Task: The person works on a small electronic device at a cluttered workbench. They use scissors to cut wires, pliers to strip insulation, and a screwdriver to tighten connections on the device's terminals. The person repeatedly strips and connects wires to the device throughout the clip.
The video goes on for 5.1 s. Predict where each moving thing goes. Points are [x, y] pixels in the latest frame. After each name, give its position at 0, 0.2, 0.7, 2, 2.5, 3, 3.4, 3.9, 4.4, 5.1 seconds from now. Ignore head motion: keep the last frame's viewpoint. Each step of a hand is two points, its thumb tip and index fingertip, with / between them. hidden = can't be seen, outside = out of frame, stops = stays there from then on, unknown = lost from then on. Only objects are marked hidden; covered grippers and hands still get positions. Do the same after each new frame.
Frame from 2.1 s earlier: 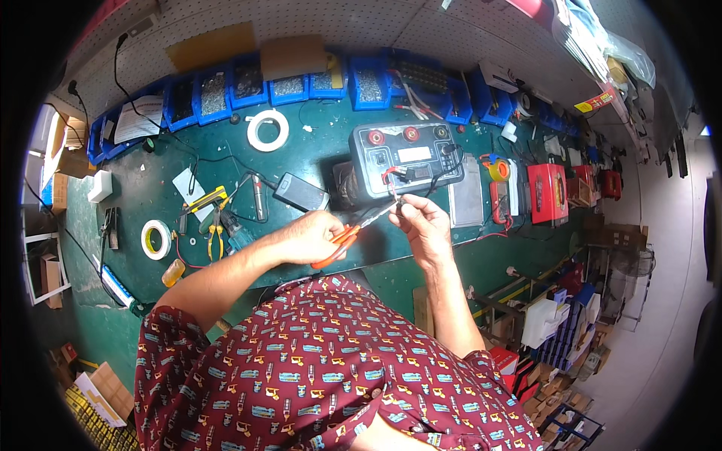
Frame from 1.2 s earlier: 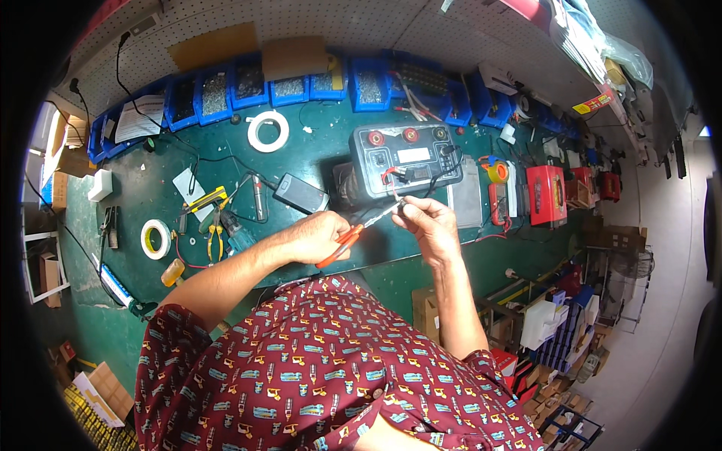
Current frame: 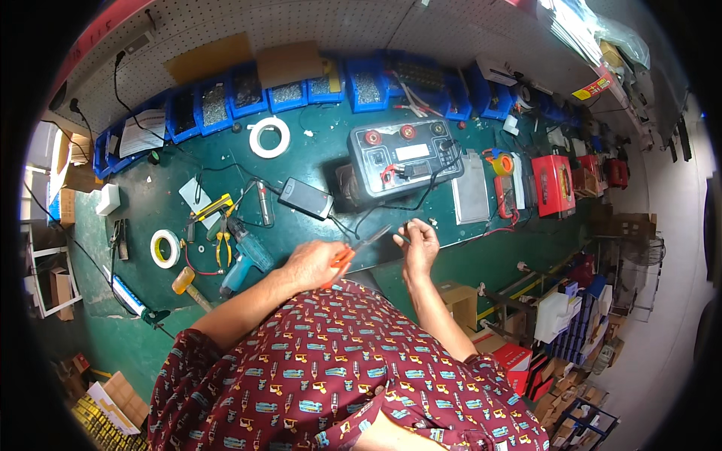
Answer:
orange-handled scissors: [351, 251] [318, 256] [301, 257] [308, 254] stops
yellow-handled pliers: [222, 242] [222, 242] [222, 242] [190, 230] [355, 173] [367, 171] [367, 169] [366, 170] [367, 168] [199, 239]
left hand: [347, 265]/[343, 259] [316, 265]/[309, 254] [297, 266]/[303, 254] [198, 234]/[200, 239] [321, 196]/[335, 178] [339, 186]/[349, 169] [344, 182]/[349, 169] [342, 179]/[349, 169] [342, 179]/[347, 170] [214, 246]/[203, 242]
right hand: [412, 223]/[412, 221] [398, 227]/[401, 220] [397, 185]/[394, 170] stops

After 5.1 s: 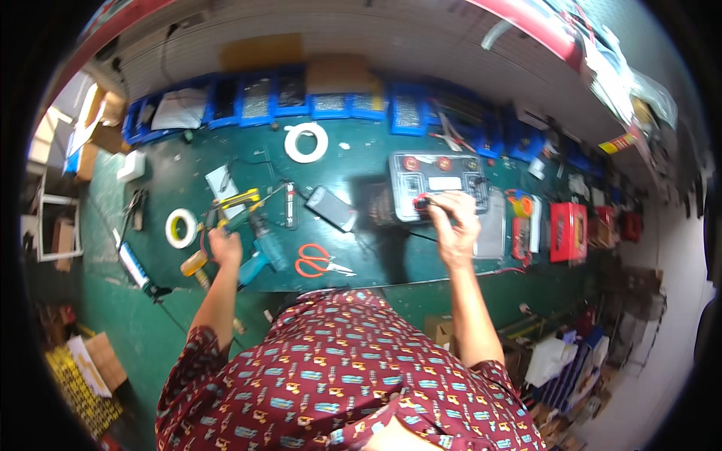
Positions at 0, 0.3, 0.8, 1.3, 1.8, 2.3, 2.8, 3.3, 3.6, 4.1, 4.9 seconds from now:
yellow-handled pliers: [221, 223] [230, 235] stops
left hand: [234, 234]/[223, 226] [343, 202]/[345, 185] [423, 198]/[422, 190] [425, 200]/[425, 194] [422, 205]/[422, 198] stops
right hand: [433, 208]/[435, 201] [434, 209]/[442, 200] [444, 215]/[459, 194] [443, 204]/[443, 194] [442, 203]/[442, 192] [442, 204]/[443, 194] [442, 204]/[443, 195] [442, 205]/[442, 195] [443, 203]/[443, 194] [443, 205]/[447, 200] [446, 206]/[447, 205]

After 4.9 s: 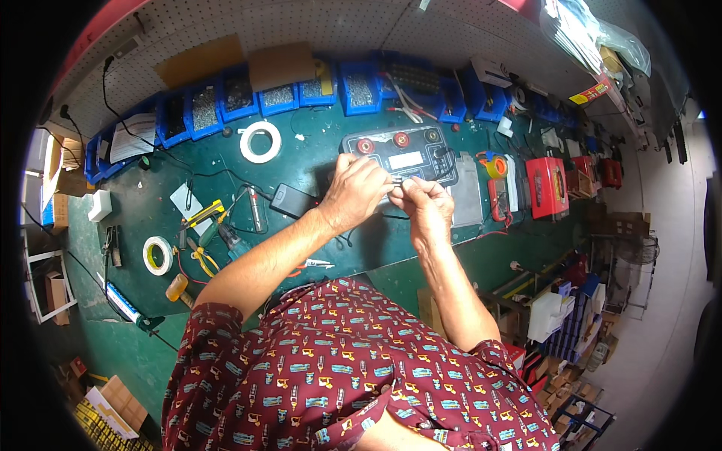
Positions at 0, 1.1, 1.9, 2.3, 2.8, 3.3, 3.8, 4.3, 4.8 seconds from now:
small black switch: [398, 183] [396, 194] [390, 185] [388, 183] [385, 186] stops
left hand: [387, 188]/[383, 182] [374, 195]/[376, 178] [360, 191]/[371, 176] [364, 193]/[373, 178] [363, 195]/[374, 180] [358, 198]/[362, 177] [360, 200]/[363, 178] [362, 198]/[363, 176] [361, 192]/[345, 152]
right hand: [408, 181]/[410, 180] [398, 201]/[408, 193] [393, 185]/[399, 178] [390, 186]/[398, 180] [388, 193]/[393, 186] [383, 196]/[382, 183] [383, 195]/[382, 186] [382, 192]/[385, 184] [408, 202]/[410, 195]

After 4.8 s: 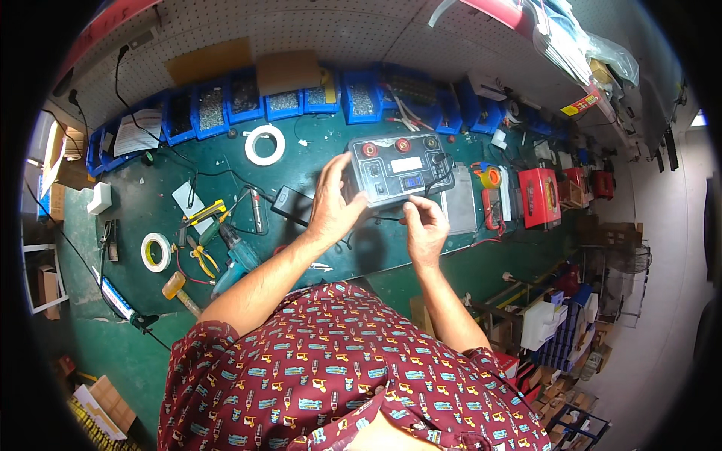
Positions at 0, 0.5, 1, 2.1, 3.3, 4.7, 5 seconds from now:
battery pack with black terminal panel: [400, 170] [390, 170] stops
left hand: [363, 195]/[349, 155] [368, 183]/[343, 165] [364, 183]/[346, 170] [363, 190]/[332, 167] stops
right hand: [407, 206]/[409, 199] [451, 182]/[458, 169] [439, 178]/[439, 161] stops

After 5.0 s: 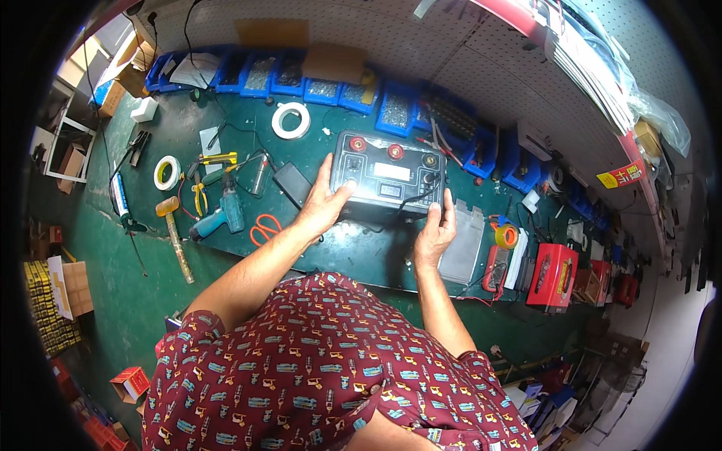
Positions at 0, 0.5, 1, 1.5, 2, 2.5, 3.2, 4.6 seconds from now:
battery pack with black terminal panel: [388, 177] [388, 175] [386, 176] [386, 176] [398, 182] [394, 229] [361, 254] [334, 196]
left hand: [354, 183]/[334, 156] [354, 183]/[335, 152] [300, 253]/[291, 230] [282, 250]/[279, 244] [295, 234]/[292, 232] [331, 246]/[351, 270] [312, 280]/[329, 294] [288, 206]/[309, 227]
right hand: [435, 205]/[447, 191] [447, 203]/[451, 192] [403, 263]/[409, 256] [462, 174]/[456, 172] [448, 165]/[444, 155] [453, 219]/[453, 207] [404, 310]/[398, 304] [365, 236]/[372, 218]

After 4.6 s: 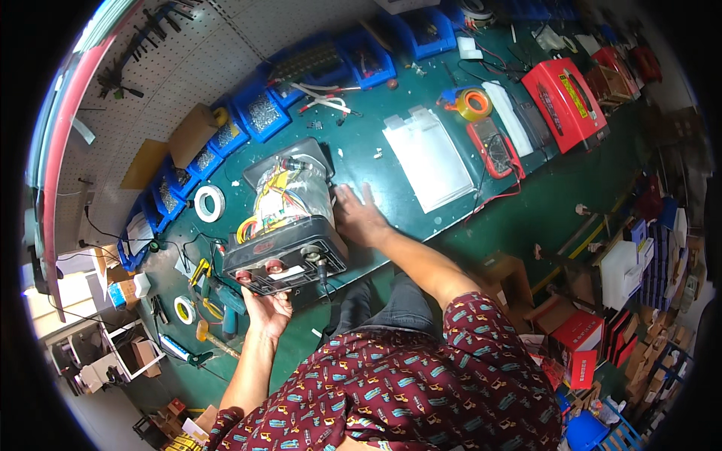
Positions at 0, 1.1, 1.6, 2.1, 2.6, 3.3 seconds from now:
battery pack with black terminal panel: [288, 220] [325, 225] [326, 197] [325, 202] stops
black power cable: [263, 278] [263, 278] [263, 278] [280, 283] [289, 259] [353, 274]
left hand: [240, 273]/[273, 270] [304, 278]/[318, 279] [313, 258]/[320, 251] [315, 268]/[319, 267] [300, 245]/[295, 236] [307, 239]/[301, 228]
right hand: [340, 227]/[334, 206] [392, 238]/[383, 241] [395, 197]/[383, 210] [399, 208]/[392, 214] [404, 233]/[402, 228] [405, 236]/[406, 228]

